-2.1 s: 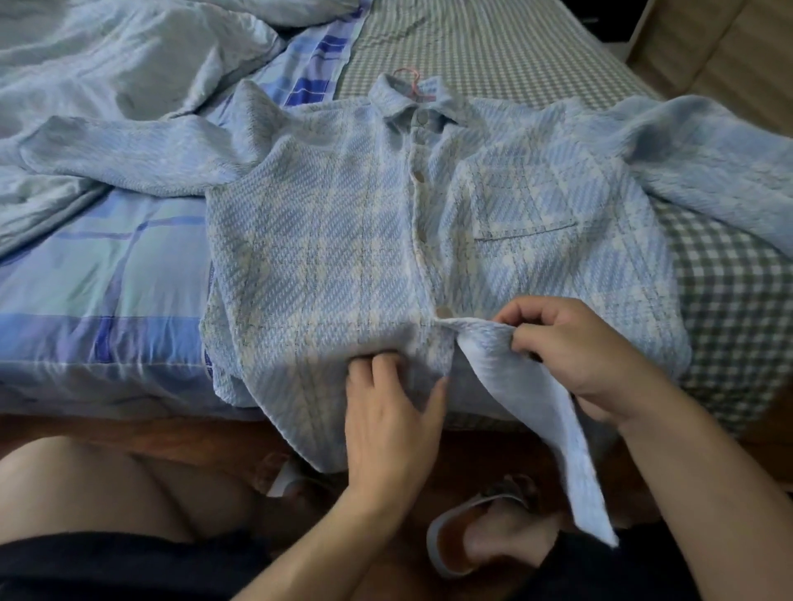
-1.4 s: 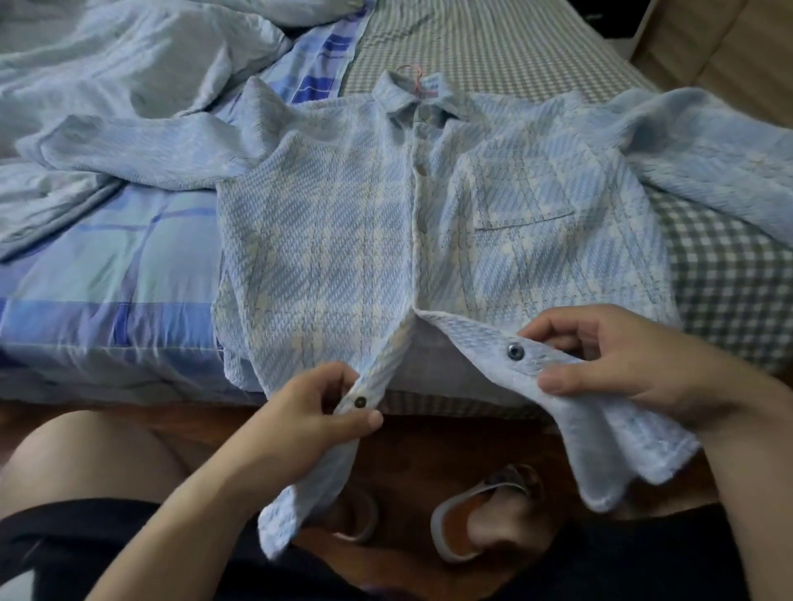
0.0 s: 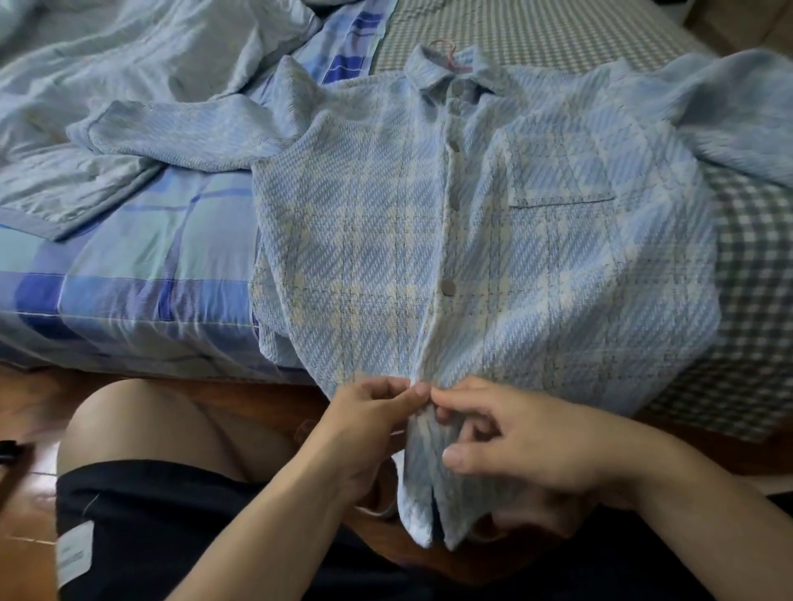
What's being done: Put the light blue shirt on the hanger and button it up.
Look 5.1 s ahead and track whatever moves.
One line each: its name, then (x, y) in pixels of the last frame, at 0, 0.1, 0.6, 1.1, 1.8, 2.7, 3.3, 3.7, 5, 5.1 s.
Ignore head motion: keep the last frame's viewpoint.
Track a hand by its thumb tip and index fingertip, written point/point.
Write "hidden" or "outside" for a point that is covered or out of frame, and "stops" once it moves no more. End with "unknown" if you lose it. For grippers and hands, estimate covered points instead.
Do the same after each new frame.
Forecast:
light blue plaid shirt: (465, 242) (462, 238) (466, 240) (442, 195) (429, 177) (474, 230) (465, 233) stops
left hand: (434, 388)/(436, 402) (432, 387)/(430, 405) (449, 389)/(430, 415) (164, 189)/(173, 192) (175, 73)/(184, 48) (345, 201)/(337, 158) (474, 215)/(478, 192) (484, 194)/(477, 200) (467, 171)/(473, 160) (468, 170)/(470, 165)
right hand: (437, 457)/(417, 400) (452, 430)/(425, 400) (518, 295)/(500, 294) (329, 154)/(331, 120) (302, 107)/(309, 53) (437, 136)/(440, 112) (565, 184)/(559, 166) (530, 166)/(555, 122) (494, 172)/(500, 143) (491, 178)/(500, 146)

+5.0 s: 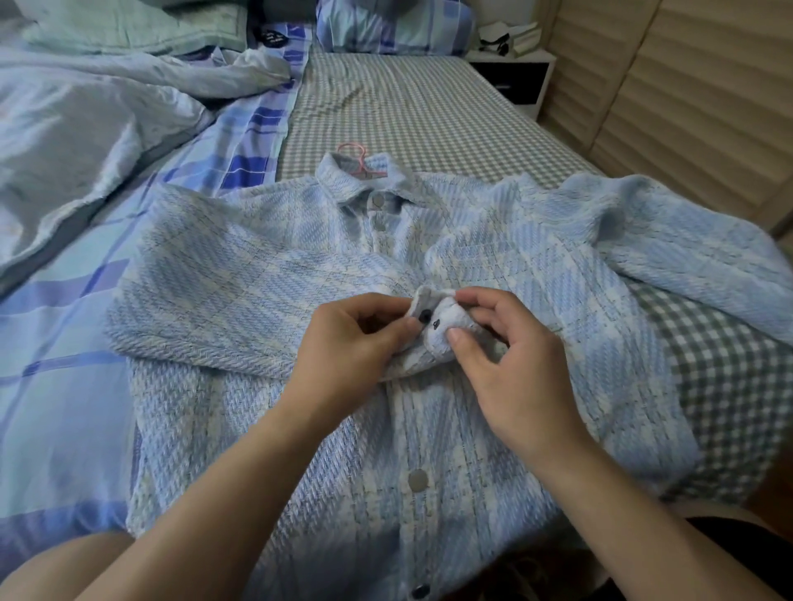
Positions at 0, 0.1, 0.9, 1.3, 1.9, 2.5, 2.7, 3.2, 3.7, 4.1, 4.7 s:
left hand: (416, 322)/(422, 313) (417, 322)/(420, 317) (418, 322)/(421, 325) (440, 348)/(437, 326) (431, 352)/(426, 324) (432, 359)/(426, 323) (429, 364)/(427, 337) (426, 362)/(426, 338) (419, 331)/(427, 347) (412, 333)/(422, 340) (417, 341)/(428, 345)
right hand: (450, 329)/(453, 297) (447, 333)/(453, 301) (459, 343)/(446, 327) (446, 333)/(448, 321) (450, 346)/(455, 341) (445, 355)/(440, 334) (448, 364)/(439, 344) (442, 360)/(440, 356) (446, 349)/(441, 332) (455, 349)/(455, 334) (440, 360)/(441, 313)

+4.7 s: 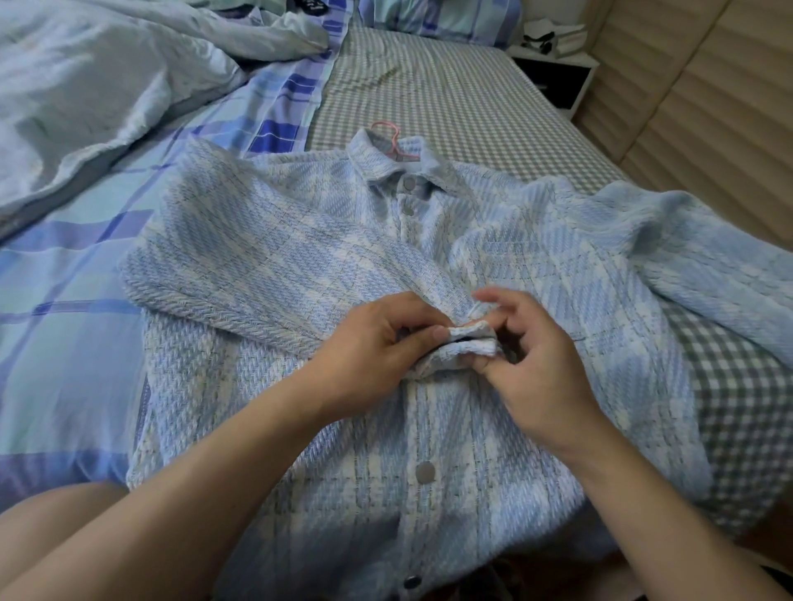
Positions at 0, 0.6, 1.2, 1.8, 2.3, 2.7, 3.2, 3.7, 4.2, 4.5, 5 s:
light blue plaid shirt: (419, 337) (419, 340) (417, 339) (419, 338) (403, 345) (417, 353) (513, 401) (420, 361) (421, 344) (408, 335) (403, 335)
left hand: (441, 331)/(451, 337) (437, 324)/(445, 333) (434, 324)/(442, 334) (444, 337)/(449, 343) (453, 393)/(447, 371) (483, 345)/(508, 316) (528, 200)/(537, 33) (298, 405)/(307, 305) (342, 287)/(339, 306) (333, 293)/(321, 307) (329, 298)/(335, 280)
right hand: (461, 353)/(471, 305) (456, 351)/(457, 294) (457, 356)/(467, 345) (452, 357)/(461, 347) (661, 366)/(649, 349) outside outside (342, 212)/(370, 241) (394, 262)/(391, 256) (382, 265)/(381, 266) (368, 275)/(366, 285)

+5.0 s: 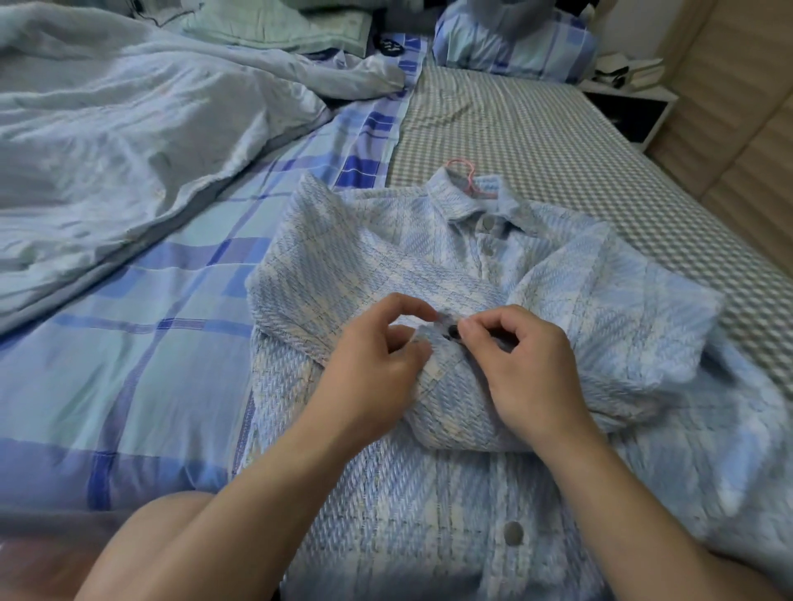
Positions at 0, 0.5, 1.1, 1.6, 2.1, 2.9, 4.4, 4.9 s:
left hand: (423, 339)/(432, 324) (435, 346)/(419, 326) (431, 343)/(426, 304) (433, 344)/(446, 341) (433, 340)/(443, 333) (401, 264)/(394, 270) unknown
right hand: (462, 320)/(460, 330) (460, 328)/(460, 328) (438, 356)/(453, 339) (441, 348)/(447, 315) (433, 344)/(446, 319) (563, 226)/(555, 225) unknown

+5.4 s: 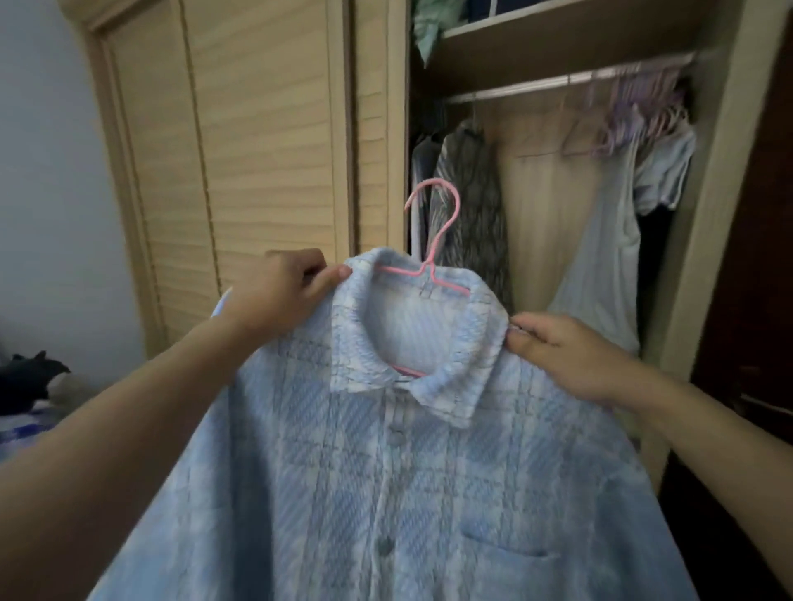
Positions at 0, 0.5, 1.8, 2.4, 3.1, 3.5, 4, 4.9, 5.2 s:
light blue plaid shirt: (396, 477) (495, 434) (566, 324) (515, 254) (498, 204) (498, 199) (506, 180) (488, 202) (488, 216)
pink plastic hanger: (428, 269) (497, 270) (566, 177) (540, 118) (517, 106) (528, 107) (534, 83) (492, 118) (495, 107)
left hand: (346, 265)/(319, 283) (429, 299)/(426, 295) (557, 299)/(556, 314) (495, 253)/(513, 209) (478, 190)/(502, 164) (483, 180)/(510, 161) (491, 158)/(518, 135) (471, 202)/(494, 174) (468, 203)/(478, 182)
right hand: (498, 327)/(505, 348) (551, 322)/(556, 335) (595, 204)/(607, 205) (537, 161)/(536, 146) (547, 129)/(532, 117) (545, 144)/(535, 121) (543, 108)/(536, 99) (496, 137)/(494, 134) (480, 145)/(485, 132)

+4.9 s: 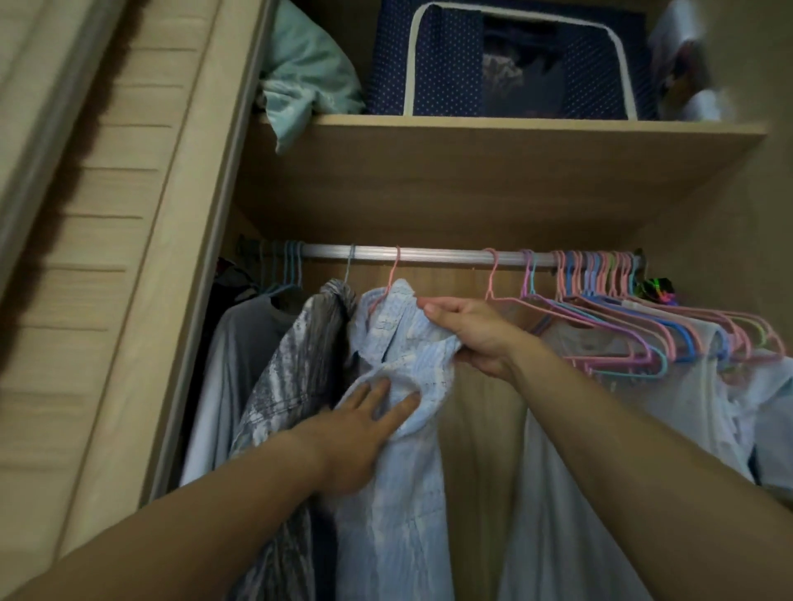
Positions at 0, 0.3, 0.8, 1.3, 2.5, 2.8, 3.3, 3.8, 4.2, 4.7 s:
light blue plaid shirt: (396, 446) (399, 482) (350, 488) (370, 468) stops
pink plastic hanger: (389, 285) (394, 270) (363, 267) (370, 268) stops
pink plastic hanger: (493, 304) (493, 304) (493, 304) (493, 304) (486, 321) (494, 318) (500, 322) (492, 327) (481, 327) (475, 332)
purple plastic hanger: (570, 332) (570, 332) (570, 332) (570, 332) (555, 325) (579, 324) (596, 319) (559, 325) stops
left hand: (362, 450)/(420, 389) (359, 460)/(382, 403) (258, 456)/(261, 361) (240, 595)/(212, 483) (532, 377)/(526, 341) (569, 352)/(583, 331) (593, 349)/(594, 342) (458, 391)/(461, 329) (238, 376)/(229, 323) (214, 408)/(214, 358)
right hand: (423, 312)/(414, 307) (388, 323)/(392, 302) (306, 308)/(316, 303) (432, 419)/(430, 394) (608, 321)/(602, 326) (627, 317)/(633, 329) (655, 316)/(647, 318) (542, 322)/(543, 335) (558, 341)/(558, 320) (489, 325)/(492, 339)

